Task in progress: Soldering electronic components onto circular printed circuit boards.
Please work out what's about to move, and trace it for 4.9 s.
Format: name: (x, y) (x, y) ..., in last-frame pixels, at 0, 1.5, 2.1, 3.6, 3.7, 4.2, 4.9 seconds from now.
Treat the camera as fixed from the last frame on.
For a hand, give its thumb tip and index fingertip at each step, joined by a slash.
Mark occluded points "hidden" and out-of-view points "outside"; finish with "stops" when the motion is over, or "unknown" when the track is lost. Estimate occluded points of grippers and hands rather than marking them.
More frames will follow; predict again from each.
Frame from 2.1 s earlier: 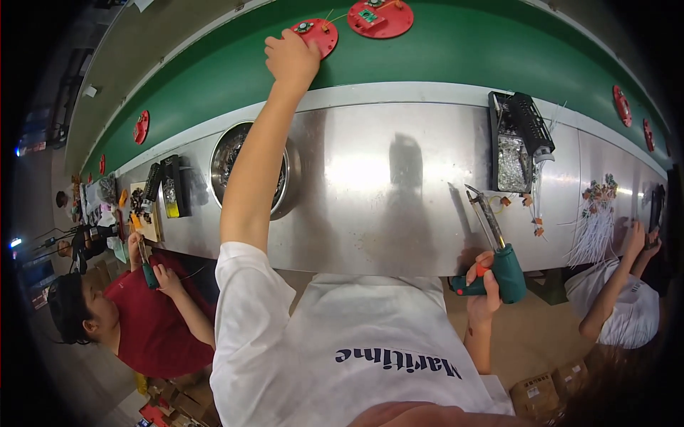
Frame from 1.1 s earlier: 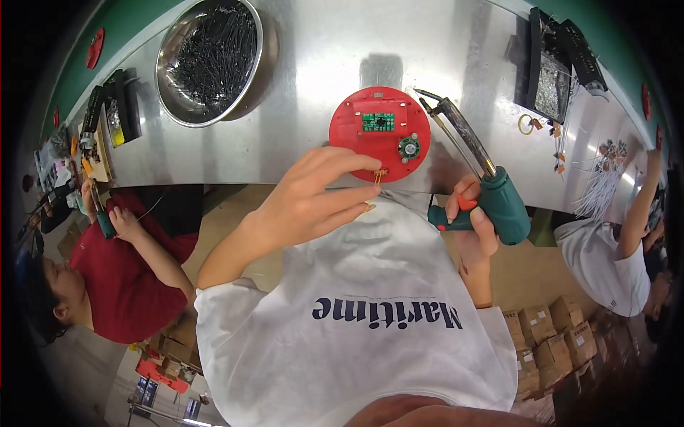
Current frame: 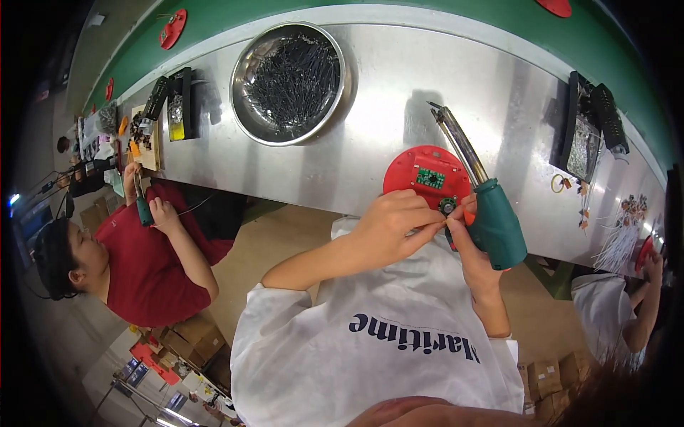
green soldering gun: (493, 217) (496, 212) (501, 208) (516, 218) (520, 232) (514, 265) (514, 265)
left hand: (434, 228)/(439, 220) (400, 209)/(413, 197) (434, 230)/(443, 219) (426, 205)/(429, 198) (425, 198)/(423, 193) stops
right hand: (448, 224)/(462, 210) (449, 224)/(465, 202) (453, 223)/(470, 201) (481, 224)/(484, 209) (484, 240)/(487, 226) (482, 271)/(487, 259) (482, 271)/(488, 260)

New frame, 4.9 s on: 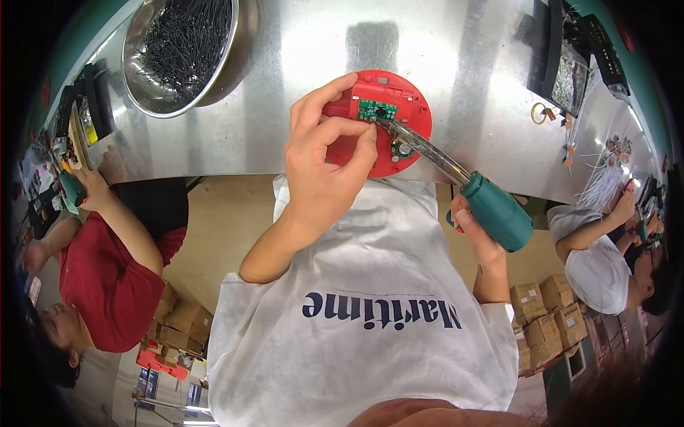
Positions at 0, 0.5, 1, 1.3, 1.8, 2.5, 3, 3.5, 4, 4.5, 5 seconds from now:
green soldering gun: (491, 207) (485, 213) (510, 199) (526, 197) (532, 191) (534, 193) (508, 184) (463, 170) (464, 165) (470, 157) (469, 150)
left hand: (369, 136)/(367, 132) (368, 135)/(370, 128) (368, 138)/(366, 134) (355, 142)/(362, 114) unknown
right hand: (453, 216)/(459, 202) (450, 215)/(456, 203) (480, 209)/(474, 191) (501, 206)/(497, 182) (518, 195)/(508, 179) (514, 200)/(503, 181) (482, 201)/(468, 178) (402, 187)/(419, 164) (402, 181)/(420, 163) (413, 167)/(430, 149) (412, 164)/(430, 143)

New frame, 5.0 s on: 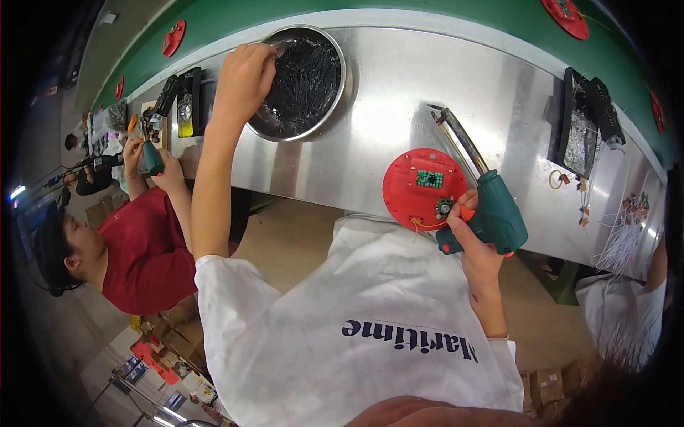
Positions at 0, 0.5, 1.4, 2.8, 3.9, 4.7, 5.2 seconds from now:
green soldering gun: (496, 208) (492, 208) (489, 207) (495, 204) (494, 196) (514, 242) (518, 263)
left hand: (274, 62)/(276, 53) (278, 68)/(283, 58) (288, 60)/(290, 52) (424, 217)/(431, 207) (436, 228)/(440, 220) (421, 197)/(420, 193) unknown
right hand: (452, 218)/(467, 201) (449, 223)/(464, 204) (448, 220)/(461, 200) (444, 220)/(461, 200) (453, 215)/(463, 196) (481, 252)/(484, 237) (488, 269)/(492, 259)

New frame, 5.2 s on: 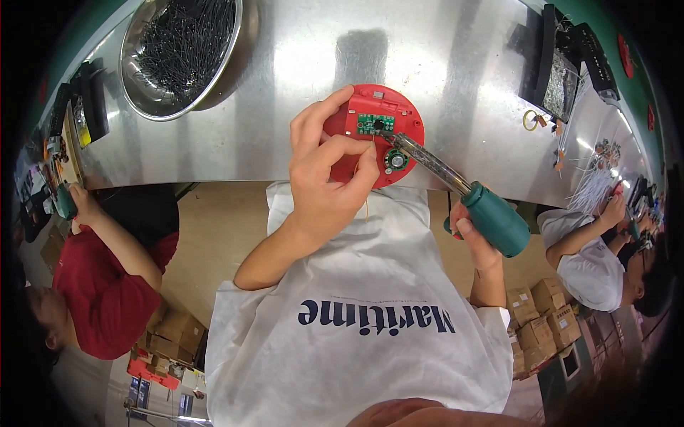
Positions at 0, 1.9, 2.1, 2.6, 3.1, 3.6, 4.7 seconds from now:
green soldering gun: (489, 215) (496, 218) (500, 212) (531, 208) (521, 205) (523, 203) (487, 181)
red disc with circuit board: hidden hidden (373, 135) (417, 131) hidden hidden hidden
right hand: (455, 223)/(458, 211) (457, 223)/(460, 208) (465, 219)/(465, 201) (508, 211)/(505, 189) (502, 203)/(499, 190) (503, 200)/(499, 185) (453, 196)/(446, 173)

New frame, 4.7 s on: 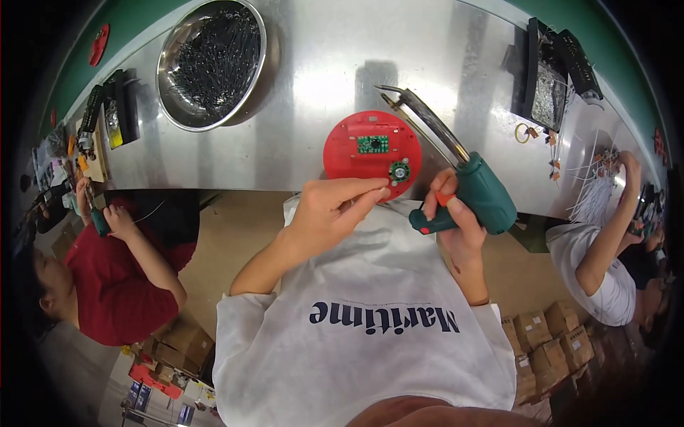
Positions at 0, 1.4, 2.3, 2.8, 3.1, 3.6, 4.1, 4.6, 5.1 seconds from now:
green soldering gun: (481, 190) (456, 169) (449, 163) (454, 161) (453, 166) (455, 162) (456, 160) (452, 155) (454, 154)
left hand: (373, 193)/(382, 182) (223, 40)/(217, 37) (341, 177)/(344, 169) (375, 211)/(377, 201) (377, 214)/(377, 202) (386, 195)/(387, 183) (379, 193)/(386, 177) (385, 193)/(389, 185) (384, 189)/(389, 179)
right hand: (450, 205)/(443, 186) (405, 192)/(420, 166) (398, 188)/(413, 160) (396, 189)/(413, 156) (395, 189)/(412, 160) (396, 185)/(415, 157) (398, 183)/(415, 155) (405, 174)/(413, 153) (403, 175)/(414, 153)

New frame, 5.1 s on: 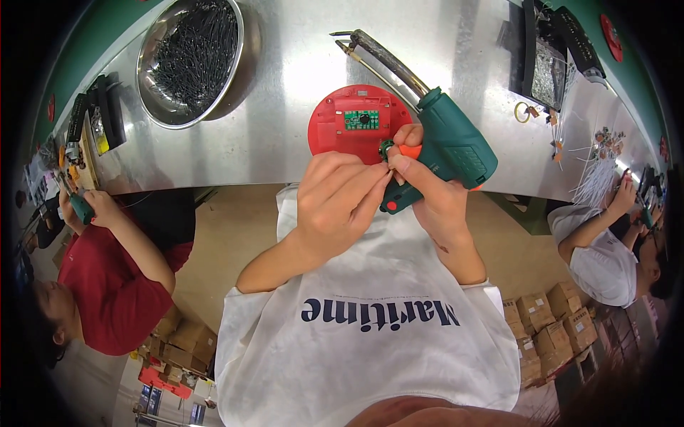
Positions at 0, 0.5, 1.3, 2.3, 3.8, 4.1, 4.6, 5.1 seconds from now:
green soldering gun: (452, 137) (493, 158) (491, 196) (485, 205) (518, 196) (529, 199) stops
red disc with circuit board: (360, 131) (363, 135) (363, 131) (365, 130) (365, 131) (361, 133) outside hidden
red disc with circuit board: (92, 25) (92, 25) (92, 25) (92, 25) (92, 25) (92, 25) (92, 25) (421, 17)
left hand: (378, 176)/(383, 166) (361, 150)/(363, 143) (363, 143)/(362, 140) (363, 142)/(361, 140) (360, 140)/(356, 142) (376, 134)/(350, 105) unknown
right hand: (398, 161)/(409, 137) (452, 170)/(451, 155) (455, 209)/(456, 192) (449, 209)/(456, 195) (495, 205)/(490, 183) (509, 202)/(503, 186) (509, 196)/(498, 184) (512, 195)/(501, 183)

